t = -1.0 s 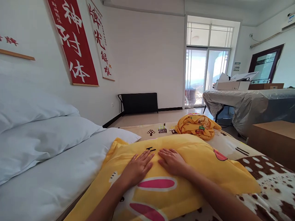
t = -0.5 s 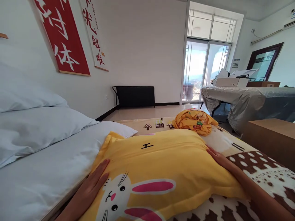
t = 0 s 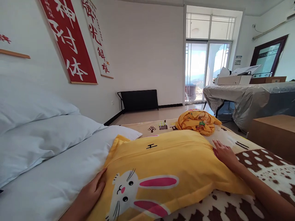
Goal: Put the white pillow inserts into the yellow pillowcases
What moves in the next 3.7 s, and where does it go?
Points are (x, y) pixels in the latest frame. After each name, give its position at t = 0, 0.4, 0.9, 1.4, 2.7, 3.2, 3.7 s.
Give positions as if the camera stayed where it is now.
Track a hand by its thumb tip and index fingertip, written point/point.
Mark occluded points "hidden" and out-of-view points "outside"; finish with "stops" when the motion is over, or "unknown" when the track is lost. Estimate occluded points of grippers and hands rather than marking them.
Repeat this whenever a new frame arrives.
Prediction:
yellow rabbit-print pillow: (164, 172) (165, 174) (165, 172) (165, 170) (166, 169) (164, 168) (169, 165)
left hand: (105, 177)/(107, 168) (156, 147)/(154, 141) (136, 154)/(137, 145) (116, 159)/(117, 150) (163, 148)/(160, 141) (120, 158)/(119, 153) (150, 146)/(151, 139)
right hand: (212, 149)/(209, 142) (160, 148)/(159, 141) (185, 144)/(181, 135) (200, 139)/(198, 130) (201, 145)/(197, 136) (206, 147)/(202, 139) (166, 147)/(159, 141)

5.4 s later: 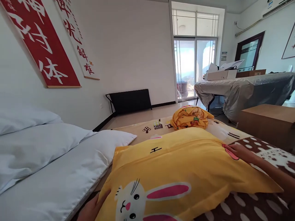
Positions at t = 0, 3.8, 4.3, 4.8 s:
yellow rabbit-print pillow: (171, 175) (171, 169) (170, 163) (176, 161)
right hand: (224, 145)/(227, 149) (187, 132)/(188, 137) unknown

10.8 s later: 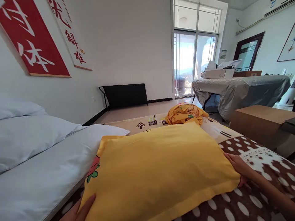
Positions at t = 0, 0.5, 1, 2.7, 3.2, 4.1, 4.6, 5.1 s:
yellow rabbit-print pillow: (159, 172) (162, 174) (164, 174) (162, 169) (162, 161) (164, 141) (161, 145) (158, 148)
right hand: (225, 153)/(222, 156) (232, 157)/(230, 160) (188, 154)/(185, 143) (213, 153)/(210, 148) (200, 137)/(199, 139) unknown

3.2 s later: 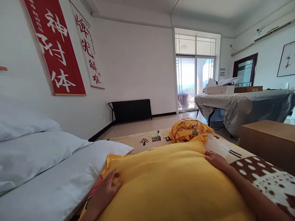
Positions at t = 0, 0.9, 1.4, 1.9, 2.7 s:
yellow rabbit-print pillow: (166, 184) (169, 160) (165, 164) (162, 168) (167, 170)
left hand: (117, 181)/(119, 175) (151, 152)/(150, 155) unknown

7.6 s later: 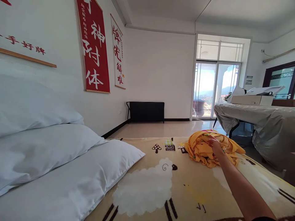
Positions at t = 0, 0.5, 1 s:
empty yellow pillowcase: (210, 142) (210, 125) (189, 213)
right hand: (209, 138)/(207, 135) (217, 104)/(214, 98) outside/(166, 208)

